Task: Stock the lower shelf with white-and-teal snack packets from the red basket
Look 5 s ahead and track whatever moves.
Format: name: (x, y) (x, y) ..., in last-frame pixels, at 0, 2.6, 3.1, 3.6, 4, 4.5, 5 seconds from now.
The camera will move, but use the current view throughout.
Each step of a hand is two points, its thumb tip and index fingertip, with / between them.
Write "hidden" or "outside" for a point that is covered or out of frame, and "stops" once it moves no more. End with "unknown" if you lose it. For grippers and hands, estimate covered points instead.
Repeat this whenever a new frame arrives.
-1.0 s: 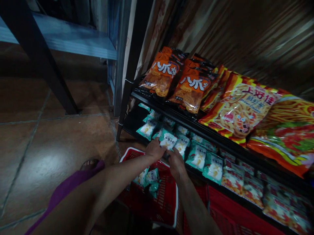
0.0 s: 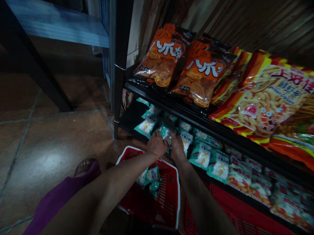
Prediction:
white-and-teal snack packet: (166, 133) (168, 126) (165, 131) stops
left hand: (164, 141)/(161, 133) (161, 135)/(162, 127) (161, 147)/(164, 140) (160, 148)/(163, 139) (158, 150)/(160, 142) stops

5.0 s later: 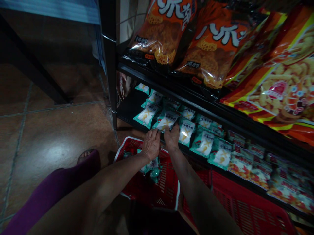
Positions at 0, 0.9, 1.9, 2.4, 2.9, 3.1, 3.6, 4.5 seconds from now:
white-and-teal snack packet: (167, 121) (174, 121) stops
white-and-teal snack packet: (146, 168) (146, 168) (146, 168) (146, 168) (147, 168) (162, 166) (170, 160) (177, 163)
left hand: (158, 142)/(161, 132) (156, 144)/(160, 136) (152, 170)/(154, 167) (157, 175)/(161, 172) (163, 157)/(165, 151) (168, 146)/(163, 139) (180, 150)/(173, 149) (183, 145)/(176, 141)

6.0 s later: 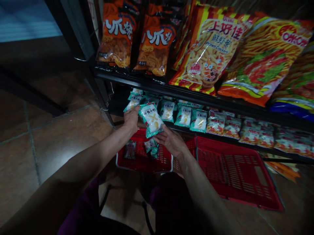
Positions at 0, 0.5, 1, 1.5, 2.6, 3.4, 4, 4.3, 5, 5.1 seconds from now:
right hand: (161, 125)/(160, 127) (155, 132)/(160, 134) (154, 133)/(158, 135) (149, 135)/(152, 136) (155, 132)/(157, 135) (159, 131)/(159, 130) (159, 135)/(158, 135) unknown

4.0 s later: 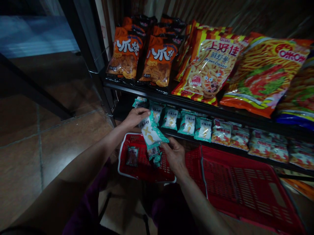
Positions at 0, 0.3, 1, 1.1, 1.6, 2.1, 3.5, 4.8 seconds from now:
white-and-teal snack packet: (151, 131) (150, 130) (153, 131) (156, 130) (158, 128) (150, 126) (153, 128) (154, 128)
left hand: (150, 113)/(150, 113) (147, 112)/(146, 113) (147, 113)/(146, 113) (147, 114)/(146, 113) (158, 117)/(156, 121) (150, 115)/(148, 115) (145, 111)/(145, 114) (147, 113)/(148, 112)

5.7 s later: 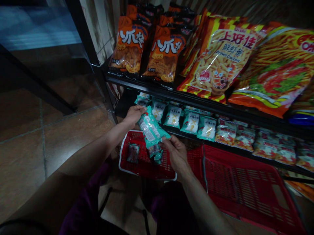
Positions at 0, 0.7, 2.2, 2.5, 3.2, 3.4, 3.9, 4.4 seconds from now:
white-and-teal snack packet: (152, 128) (154, 124) (147, 133) (147, 135) (167, 129) (165, 130) (155, 136) (154, 136)
left hand: (148, 108)/(146, 112) (149, 106)/(147, 109) (148, 116)/(146, 118) (146, 119)/(145, 119) (152, 118)/(152, 114) (159, 118)/(158, 119) (158, 125)/(155, 124) (158, 140)/(156, 134)
right hand: (163, 137)/(162, 138) (167, 135)/(165, 137) (145, 155)/(147, 133) (156, 151)/(146, 133) (176, 132)/(173, 125) (174, 131)/(167, 128) (159, 137)/(160, 134) (156, 135)/(157, 135)

